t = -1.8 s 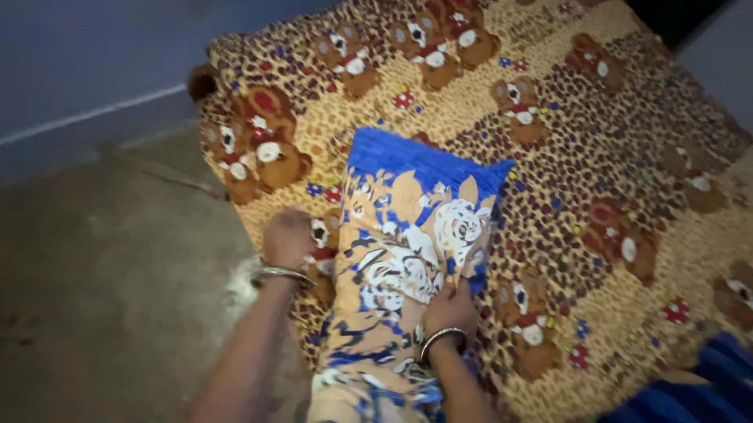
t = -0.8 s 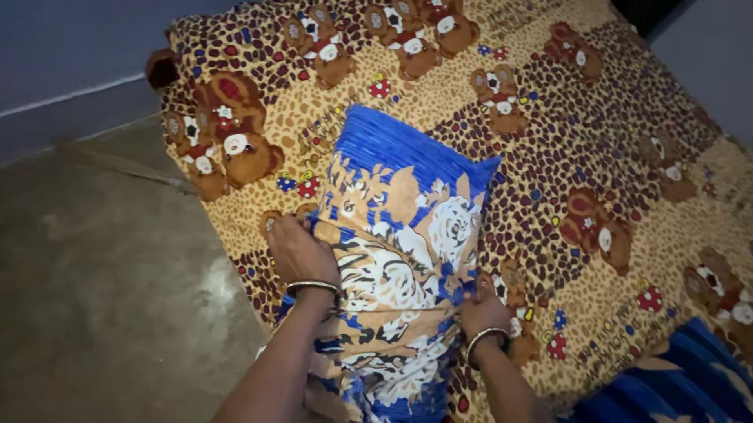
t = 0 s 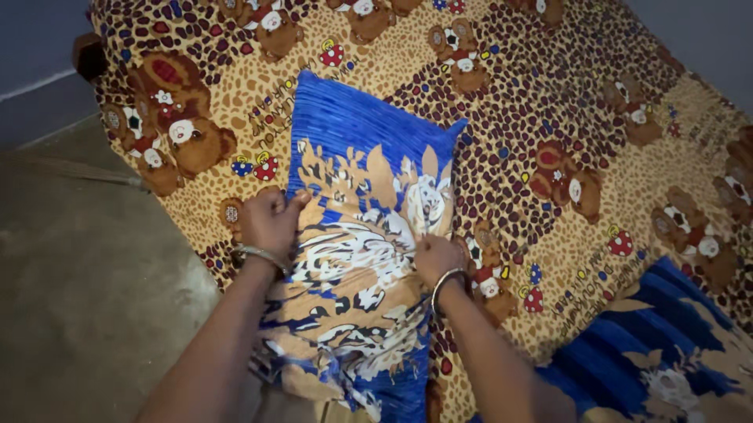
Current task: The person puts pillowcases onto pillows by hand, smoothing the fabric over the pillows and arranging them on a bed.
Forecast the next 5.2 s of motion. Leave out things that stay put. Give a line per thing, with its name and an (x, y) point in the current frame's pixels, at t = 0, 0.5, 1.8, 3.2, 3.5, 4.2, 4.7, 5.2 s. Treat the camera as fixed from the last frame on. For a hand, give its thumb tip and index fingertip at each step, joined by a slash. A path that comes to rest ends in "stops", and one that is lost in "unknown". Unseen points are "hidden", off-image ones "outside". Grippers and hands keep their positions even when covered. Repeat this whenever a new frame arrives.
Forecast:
blue floral pillowcase: (359, 235) (382, 224) (456, 221) (540, 211) (538, 224) (576, 204) (548, 250) (459, 221)
cream pillow: hidden hidden (287, 392) outside outside outside outside hidden
left hand: (306, 192)/(280, 218) (338, 212)/(339, 206) (379, 261)/(378, 260) (492, 338)/(493, 325) (437, 351)/(439, 280) (462, 272)/(473, 252) (535, 394)/(551, 350) (441, 176)/(424, 186)
right hand: (421, 241)/(422, 244) (430, 244)/(443, 243) (434, 275)/(443, 283) (468, 417)/(499, 352) (504, 422)/(521, 368) (482, 360)/(497, 318) (530, 374)/(573, 339) (402, 387)/(404, 368)

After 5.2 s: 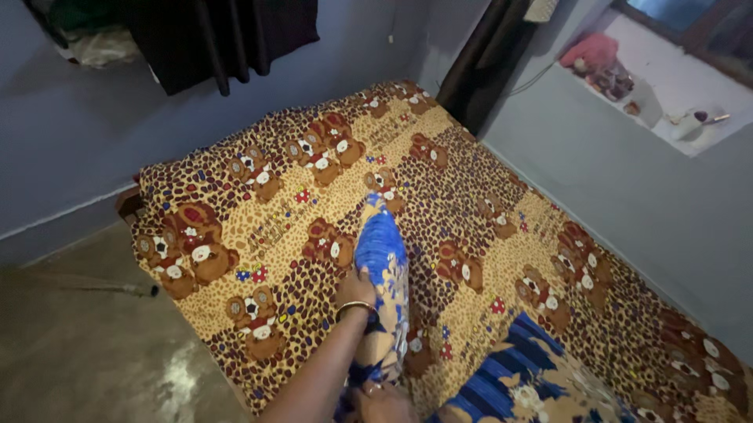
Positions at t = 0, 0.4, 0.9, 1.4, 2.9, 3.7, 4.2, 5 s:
blue floral pillowcase: (382, 294) (386, 294) (395, 298) (453, 263) (422, 287) (406, 306) (348, 324) (340, 264)
left hand: (368, 269)/(361, 275) (364, 286)/(358, 289) (394, 309)/(381, 306) (439, 234)/(434, 230) (379, 275)/(372, 263) (367, 289)/(365, 252) (316, 284)/(288, 232) (293, 223)/(271, 198)
right hand: (357, 407)/(358, 395) (406, 338)/(415, 333) (403, 294)/(422, 276) (450, 248)/(467, 250) (416, 255)/(434, 226) (479, 295)/(464, 239) (409, 299)/(407, 263) (449, 256)/(455, 226)

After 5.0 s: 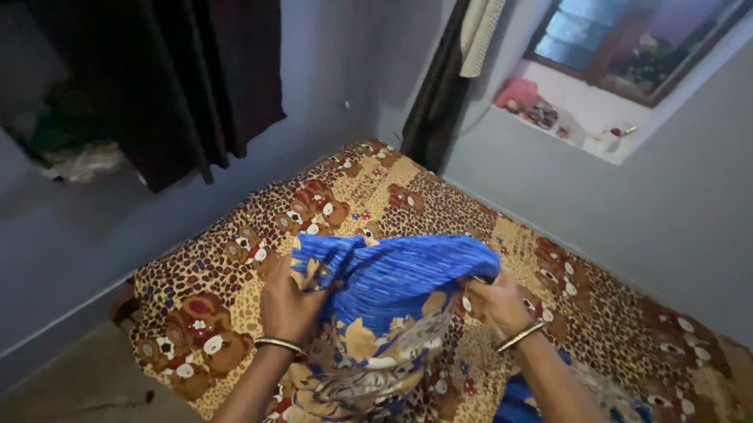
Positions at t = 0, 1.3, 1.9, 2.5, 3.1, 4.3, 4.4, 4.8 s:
blue floral pillowcase: (379, 311) (411, 315) (398, 318) (408, 320) (433, 342) (431, 350) (431, 357) (388, 360)
cream pillow: hidden hidden hidden (276, 419) outside outside outside outside
left hand: (334, 283)/(310, 266) (325, 360)/(319, 359) (367, 342)/(353, 312) (378, 327)/(360, 295) (373, 341)/(370, 344) (416, 341)/(404, 322) (416, 346)/(406, 338) (404, 374)/(403, 366)
right hand: (468, 284)/(466, 257) (479, 215)/(484, 211) (427, 257)/(426, 202) (443, 271)/(425, 255) (478, 315)/(446, 283) (438, 286)/(450, 247) (437, 297)/(449, 261) (437, 373)/(412, 332)

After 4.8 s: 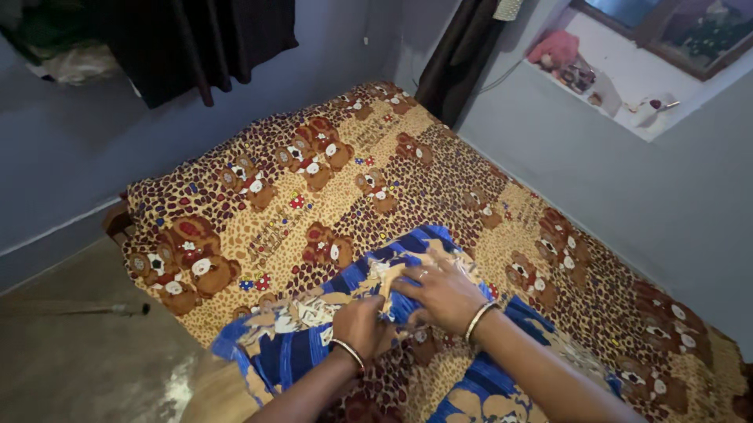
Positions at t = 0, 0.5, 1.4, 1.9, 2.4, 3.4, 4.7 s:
blue floral pillowcase: (365, 303) (360, 331) (366, 335) (381, 322) (376, 268) (370, 286) (388, 342)
cream pillow: (224, 394) (211, 408) (185, 401) (213, 388) (175, 321) (196, 278) (302, 265)
left hand: (380, 319)/(380, 312) (328, 335)/(328, 320) (291, 321)/(298, 315) (330, 298)/(339, 286) (357, 237)/(367, 229) (354, 299)/(362, 251) (366, 340)/(375, 316)
right hand: (411, 323)/(392, 280) (403, 332)/(382, 312) (409, 306)/(419, 298) (437, 284)/(439, 276) (379, 279)/(395, 279) (368, 294)/(370, 281) (354, 271)/(370, 268)

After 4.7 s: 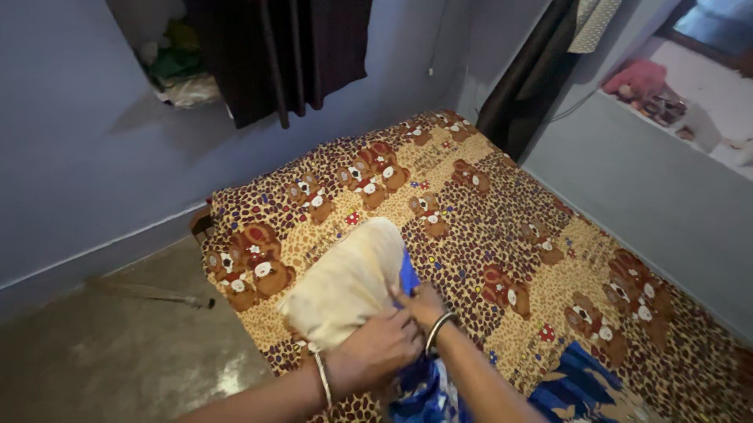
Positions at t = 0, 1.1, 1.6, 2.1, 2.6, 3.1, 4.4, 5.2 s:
blue floral pillowcase: (424, 370) (443, 367) (436, 334) (440, 324) (450, 346) (493, 365) (430, 327) (407, 337)
cream pillow: (347, 282) (392, 324) (364, 350) (363, 343) (395, 351) (448, 402) hidden (266, 385)
left hand: (400, 363)/(411, 340) (426, 288)/(431, 260) (419, 238)/(412, 206) (397, 297)/(411, 300) (420, 279)/(419, 274) (456, 324)/(455, 316) (413, 388)/(430, 365) (366, 327)/(362, 330)
right hand: (396, 294)/(412, 293) (451, 309)/(455, 298) (427, 281)/(429, 280) (418, 319)/(421, 312) (476, 302)/(469, 317) (475, 320)/(476, 319) (460, 337)/(454, 340) (407, 398)/(415, 399)

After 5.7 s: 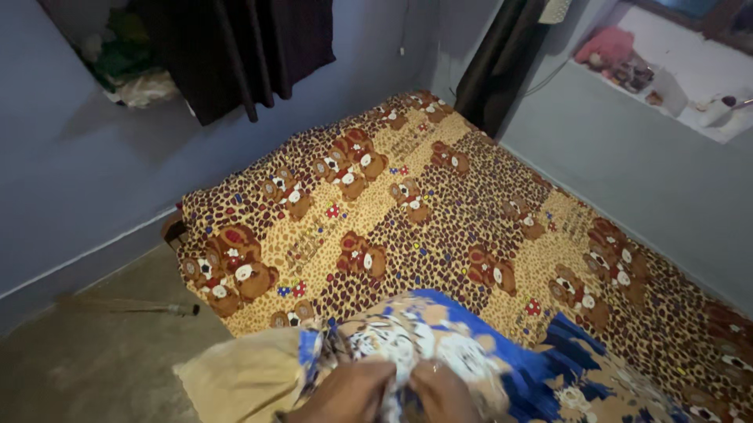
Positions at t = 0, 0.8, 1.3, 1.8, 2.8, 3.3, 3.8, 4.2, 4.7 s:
blue floral pillowcase: (412, 352) (408, 334) (451, 271) (428, 291) (418, 301) (414, 300) (435, 335) (426, 330) (421, 331)
cream pillow: (247, 376) (286, 249) (288, 204) (341, 185) (277, 239) (281, 201) (304, 277) (315, 252) (315, 238)
left hand: (375, 389)/(380, 384) (411, 318)/(414, 284) (449, 227)/(451, 216) (398, 298)/(443, 240) (394, 304)/(406, 290) (414, 245)/(418, 244) (393, 329)/(415, 281) (422, 323)/(430, 305) (383, 294)/(388, 290)
right hand: (415, 381)/(416, 380) (430, 281)/(435, 297) (465, 237)/(472, 223) (424, 288)/(427, 273) (432, 317)/(442, 292) (464, 297)/(454, 270) (452, 316)/(435, 299) (424, 323)/(431, 301) (411, 308)/(418, 289)

